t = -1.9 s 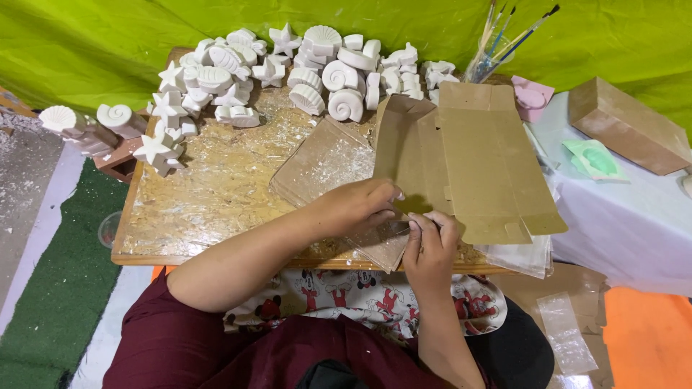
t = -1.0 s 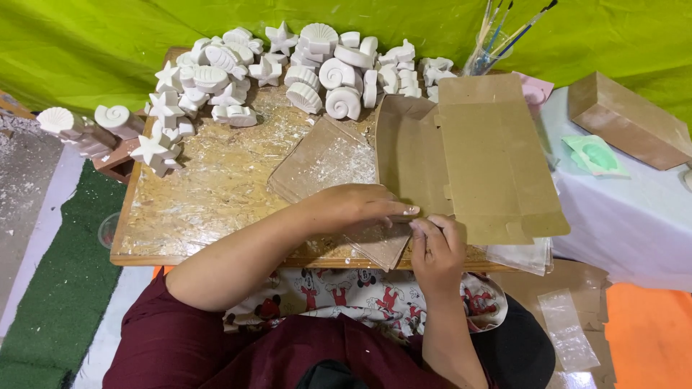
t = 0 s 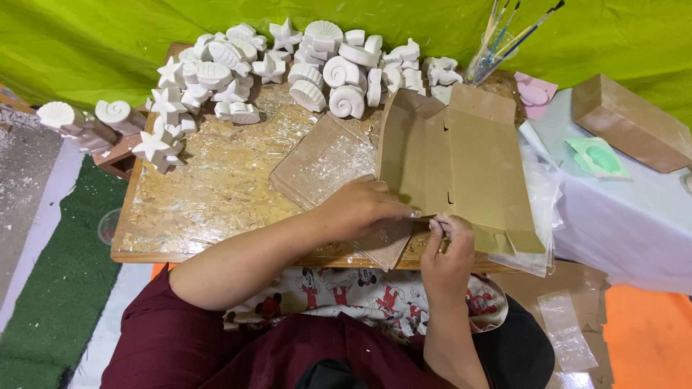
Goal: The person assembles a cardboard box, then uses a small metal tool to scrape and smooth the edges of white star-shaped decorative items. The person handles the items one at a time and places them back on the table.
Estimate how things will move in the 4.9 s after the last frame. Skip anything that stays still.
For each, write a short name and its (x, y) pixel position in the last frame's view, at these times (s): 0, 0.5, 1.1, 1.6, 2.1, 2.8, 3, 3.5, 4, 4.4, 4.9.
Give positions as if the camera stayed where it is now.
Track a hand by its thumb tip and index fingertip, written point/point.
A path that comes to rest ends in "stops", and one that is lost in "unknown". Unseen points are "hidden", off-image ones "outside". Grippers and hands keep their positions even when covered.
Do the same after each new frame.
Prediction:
brown cardboard box: (454, 168) (454, 169) (455, 170) (459, 169) (459, 166) (446, 163) (437, 163) (433, 169) (432, 172) (427, 170) (422, 167)
left hand: (392, 214)/(415, 211) (397, 213)/(413, 206) (406, 221)/(417, 213) (404, 223)/(425, 218) (399, 214)/(426, 209) (402, 224)/(406, 207) (414, 246)/(420, 219) (403, 226)/(415, 215) (406, 236)/(414, 230) (408, 243)/(411, 239) (407, 253)/(391, 253)
right hand: (435, 219)/(445, 214) (438, 219)/(431, 224) (434, 218)/(437, 228) (428, 227)/(428, 227) (420, 225)/(414, 225) (459, 226)/(532, 213) (434, 235)/(487, 220) (460, 243)/(474, 236) (461, 250)/(484, 247) (443, 242)/(445, 235) (429, 243)/(426, 228)

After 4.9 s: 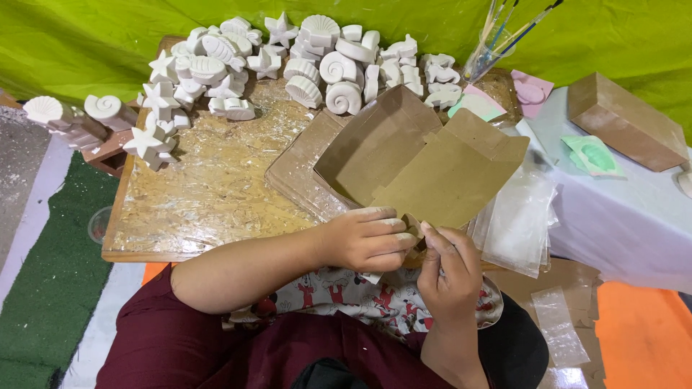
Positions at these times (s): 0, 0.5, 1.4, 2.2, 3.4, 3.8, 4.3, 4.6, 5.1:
brown cardboard box: (422, 165) (421, 165) (412, 162) (418, 162) (419, 161) (419, 161) (394, 132) (382, 114) (388, 167)
small metal stapler: (372, 277) (372, 277) (372, 277) (372, 277) (372, 277) (372, 277) (372, 277) (388, 250) (429, 227)
left hand: (406, 251)/(390, 250) (406, 253)/(393, 253) (411, 252)/(398, 254) (406, 247)/(405, 240) (400, 244)/(408, 240) (404, 239)/(412, 230) (362, 163)/(366, 169) (301, 120)/(315, 123) (267, 103)/(294, 117)
right hand: (428, 241)/(425, 226) (427, 243)/(420, 230) (423, 255)/(415, 224) (428, 247)/(425, 233) (429, 246)/(439, 242) (418, 251)/(434, 243) (377, 289)/(372, 244) (394, 264)/(383, 244) (423, 243)/(450, 222)

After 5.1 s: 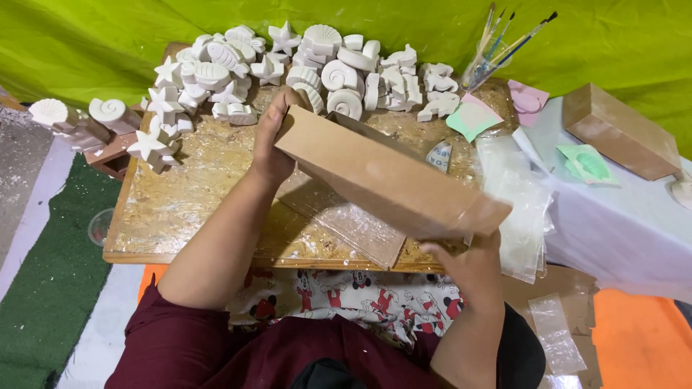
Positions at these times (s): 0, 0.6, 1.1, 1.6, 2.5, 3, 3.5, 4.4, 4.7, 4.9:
brown cardboard box: (389, 173) (389, 195) (429, 178) (391, 174) stops
small metal stapler: (429, 231) (465, 212) (465, 212) (465, 212) hidden hidden hidden hidden hidden hidden
left hand: (272, 108)/(298, 122) (316, 141)/(349, 112) (378, 248)/(393, 195) (391, 251)/(374, 240) (386, 238)/(380, 234) (380, 246)/(386, 242) (383, 247)/(385, 246) (388, 250)/(382, 244) (386, 252)/(384, 247) (386, 250)/(393, 240)
right hand: (422, 248)/(449, 228) (466, 276)/(469, 255) (432, 265)/(421, 260) (392, 264)/(407, 259) (399, 261)/(414, 275) (405, 259)/(406, 262) (405, 258)/(407, 257) (404, 251)/(411, 253) (402, 259)/(404, 251) (403, 260)/(403, 251)

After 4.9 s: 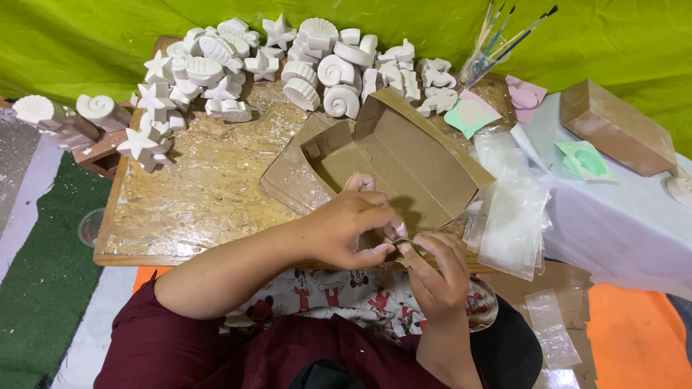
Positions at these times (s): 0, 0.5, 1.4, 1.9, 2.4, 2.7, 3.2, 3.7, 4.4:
brown cardboard box: (393, 168) (399, 167) (397, 174) (399, 177) (435, 176) (435, 169) (422, 148) (402, 159) (399, 198)
left hand: (385, 246)/(393, 236) (378, 251)/(391, 245) (384, 261)/(386, 262) (396, 267)/(391, 254) (405, 248)/(410, 207) (401, 234)/(415, 199) (401, 209)/(386, 176) (325, 118)/(311, 100) (351, 147)/(354, 106)
right hand: (403, 256)/(403, 247) (406, 254)/(405, 252) (404, 261)/(409, 261) (406, 267)/(409, 265) (431, 257)/(451, 250) (424, 248)/(446, 239) (436, 222)/(459, 197) (455, 216)/(491, 197) (473, 227)/(465, 220)

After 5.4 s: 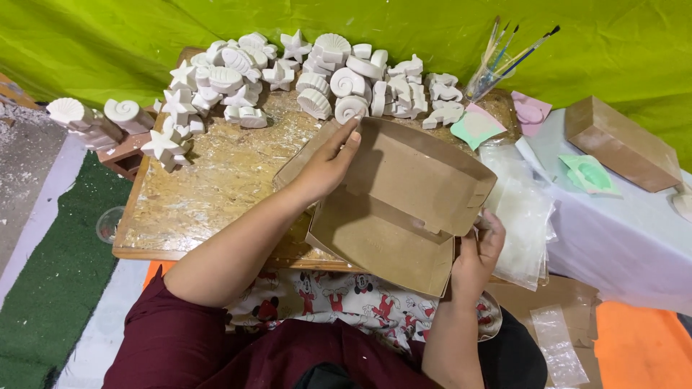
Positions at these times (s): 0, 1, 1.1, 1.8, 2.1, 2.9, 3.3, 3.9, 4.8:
brown cardboard box: (400, 205) (395, 206) (397, 204) (516, 169) (499, 149) (473, 147) (472, 148) (472, 148) (473, 156)
small metal stapler: hidden hidden hidden (447, 217) (447, 217) (447, 217) (443, 212) (441, 244) (455, 233)
dusty clear plastic sheet: (296, 173) (296, 173) (296, 173) (296, 173) (296, 173) (296, 173) (296, 173) (296, 173) (359, 200)
left hand: (361, 134)/(359, 120) (355, 136)/(353, 126) (353, 134)/(351, 123) (325, 111)/(326, 97) (335, 120)/(332, 103) (338, 130)/(333, 110) (339, 130)/(331, 107) (339, 134)/(333, 108) (340, 149)/(331, 123)
right hand: (463, 227)/(484, 212) (446, 227)/(474, 200) (456, 224)/(502, 204) (542, 236)/(603, 235) (538, 212)/(585, 202) (459, 238)/(469, 219) (454, 229)/(464, 203) (454, 253)/(461, 244) (464, 241)/(472, 238)

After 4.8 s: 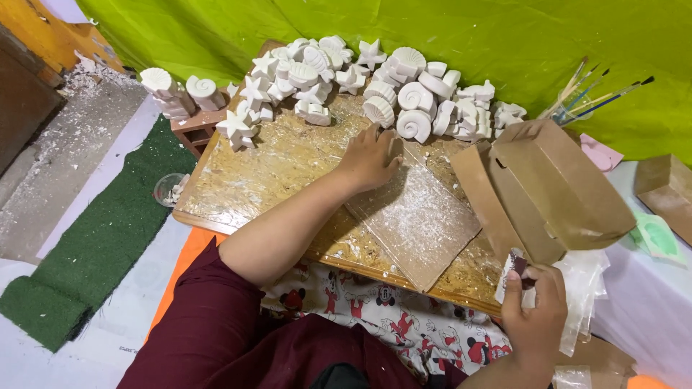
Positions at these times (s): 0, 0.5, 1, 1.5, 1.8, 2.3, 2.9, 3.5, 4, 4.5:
brown cardboard box: (537, 192) (541, 183) (540, 182) (598, 199) (611, 210) (609, 238) (550, 194) (551, 181) stops
small metal stapler: (516, 268) (496, 258) (499, 256) (554, 274) (576, 306) (584, 317) (523, 266) (552, 265) (478, 246) (466, 245)
flat scraper with blue lettering: (488, 189) (488, 189) (488, 189) (488, 189) (488, 189) (509, 178) (488, 117) (487, 129) (475, 132) (468, 135)
dusty clear plastic sheet: (409, 213) (411, 222) (413, 226) (419, 230) (413, 230) stops
left hand: (399, 159)/(393, 133) (402, 164)/(394, 135) (405, 165)/(393, 133) (426, 185)/(432, 155) (464, 217)/(474, 197) (467, 190)/(483, 190) (463, 143)/(475, 133) (475, 160)/(477, 146) (467, 145)/(473, 126) (295, 66)/(276, 51)
right hand: (512, 277)/(521, 275) (495, 268)/(501, 267) (495, 269)/(503, 267) (546, 285)/(551, 284) (567, 312)/(575, 314) (571, 331)/(581, 327) (511, 281)/(516, 277) (529, 279)/(531, 280) (463, 256)/(473, 252) (457, 252)/(471, 248)

